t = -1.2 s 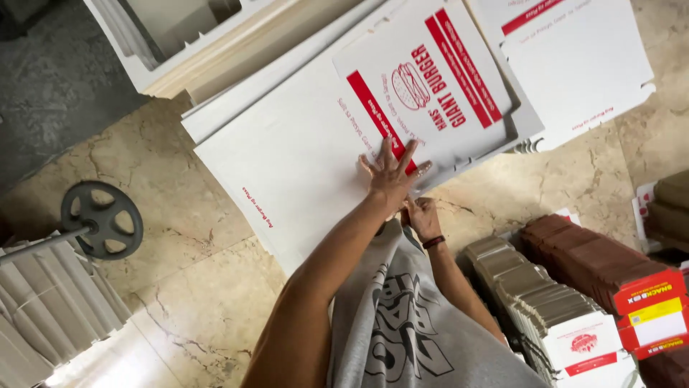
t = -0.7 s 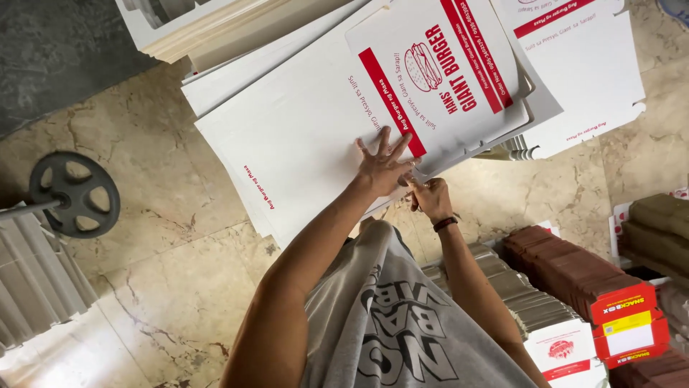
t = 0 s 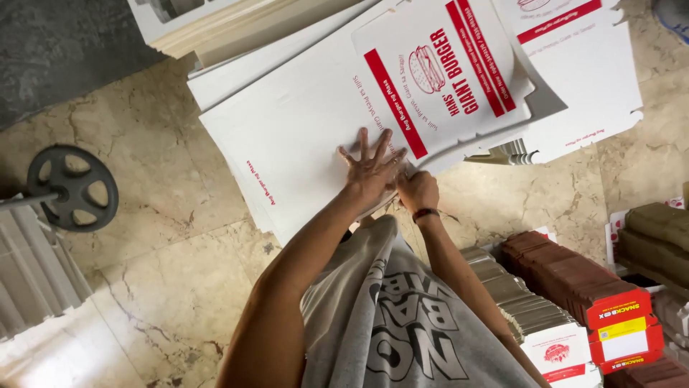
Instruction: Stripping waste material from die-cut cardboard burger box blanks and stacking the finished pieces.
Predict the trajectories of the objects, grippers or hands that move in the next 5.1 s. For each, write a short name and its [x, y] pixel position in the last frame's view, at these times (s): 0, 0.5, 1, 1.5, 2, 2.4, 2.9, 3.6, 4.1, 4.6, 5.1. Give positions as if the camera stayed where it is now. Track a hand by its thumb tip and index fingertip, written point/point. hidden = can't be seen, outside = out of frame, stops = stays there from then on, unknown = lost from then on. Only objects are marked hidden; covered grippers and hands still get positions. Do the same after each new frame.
bundle of white die-cut Giant Burger box sheets: [364, 116] [369, 112] [360, 120] [351, 125] [347, 127] [358, 117] [359, 123] [363, 124] [361, 124] [370, 154] [438, 98]
left hand: [384, 184]/[404, 151] [394, 178]/[407, 148] [303, 218]/[329, 192] [286, 222]/[319, 193] [279, 224]/[316, 194] [279, 219]/[317, 188] [284, 211]/[314, 185] [264, 178]/[294, 144] [305, 108]/[296, 63] [345, 75]/[340, 71] [321, 45]/[332, 16]
right hand: [398, 176]/[403, 195] [404, 181]/[403, 197] [380, 215]/[377, 213] [293, 244]/[301, 259] [294, 243]/[298, 256] [291, 234]/[294, 244] [291, 246]/[297, 239] [291, 240]/[294, 234] [311, 227]/[316, 232] [360, 252]/[360, 244] [444, 244]/[449, 231]

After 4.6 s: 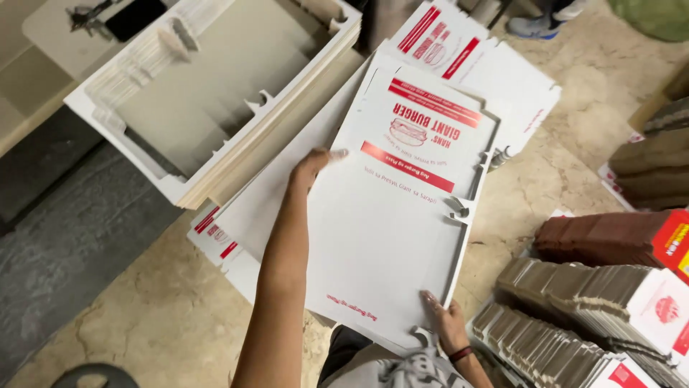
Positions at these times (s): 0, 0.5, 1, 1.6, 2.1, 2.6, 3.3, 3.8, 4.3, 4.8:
bundle of white die-cut Giant Burger box sheets: [396, 203] [440, 121] [352, 202] [377, 192] [371, 192] [356, 197] [353, 187] [355, 181] [352, 183] [361, 184]
left hand: [351, 151]/[340, 155] [343, 126]/[339, 107] [256, 287]/[255, 276] [327, 315]/[321, 306] [353, 243]/[312, 249] [455, 149]/[432, 110] [448, 143]/[429, 107] [483, 160]/[457, 128] [473, 166]/[453, 126] [478, 153]/[456, 117]
right hand: [431, 299]/[426, 293] [508, 234]/[501, 226] [463, 130]/[463, 119] [403, 116]/[400, 97] [484, 141]/[489, 157] [441, 114]/[446, 115] [447, 105]/[457, 109] [478, 154]/[495, 156] [486, 164]/[486, 173] [492, 153]/[481, 170]

